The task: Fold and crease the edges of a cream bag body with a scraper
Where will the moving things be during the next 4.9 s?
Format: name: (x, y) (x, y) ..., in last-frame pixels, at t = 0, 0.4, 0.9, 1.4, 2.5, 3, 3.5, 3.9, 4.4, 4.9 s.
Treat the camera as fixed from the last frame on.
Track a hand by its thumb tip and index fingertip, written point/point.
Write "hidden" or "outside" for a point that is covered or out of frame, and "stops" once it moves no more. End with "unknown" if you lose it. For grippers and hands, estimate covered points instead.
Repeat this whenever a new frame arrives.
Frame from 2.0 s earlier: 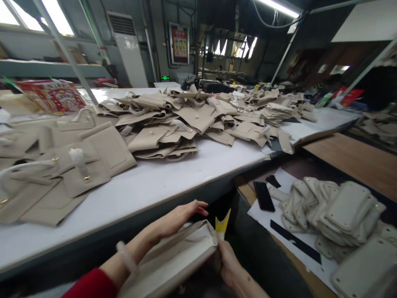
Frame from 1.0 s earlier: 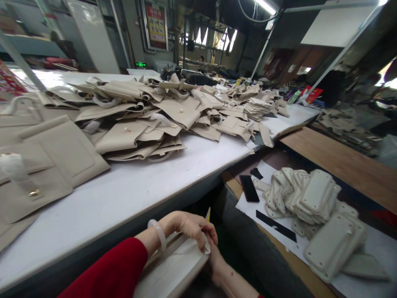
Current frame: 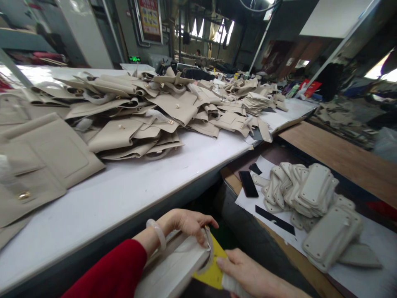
cream bag body: (172, 267) (173, 263) (173, 266) (173, 272) (178, 265) (180, 267) (172, 279) (171, 276) stops
yellow scraper: (214, 267) (208, 265) (200, 258) hidden hidden (195, 218) (209, 208) (210, 222) (207, 218) (209, 222)
left hand: (208, 256)/(220, 230) (207, 254)/(220, 225) (207, 247)/(219, 216) (196, 220)/(197, 218) (195, 226)/(196, 238) (196, 226)/(193, 242) (197, 229)/(182, 245) (195, 230)/(193, 223) (192, 231)/(196, 213) (193, 230)/(199, 220)
right hand: (215, 259)/(218, 276) (209, 257)/(207, 279) (201, 248)/(200, 273) unknown

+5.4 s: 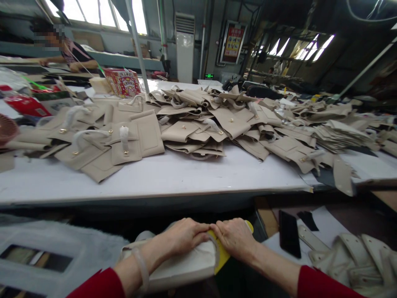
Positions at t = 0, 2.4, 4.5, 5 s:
cream bag body: (176, 264) (152, 258) hidden hidden
yellow scraper: (223, 248) (130, 238) outside outside
left hand: (209, 237)/(211, 237) (110, 239)/(125, 234) unknown
right hand: (213, 225)/(220, 235) (102, 246)/(126, 234) outside (103, 294)/outside

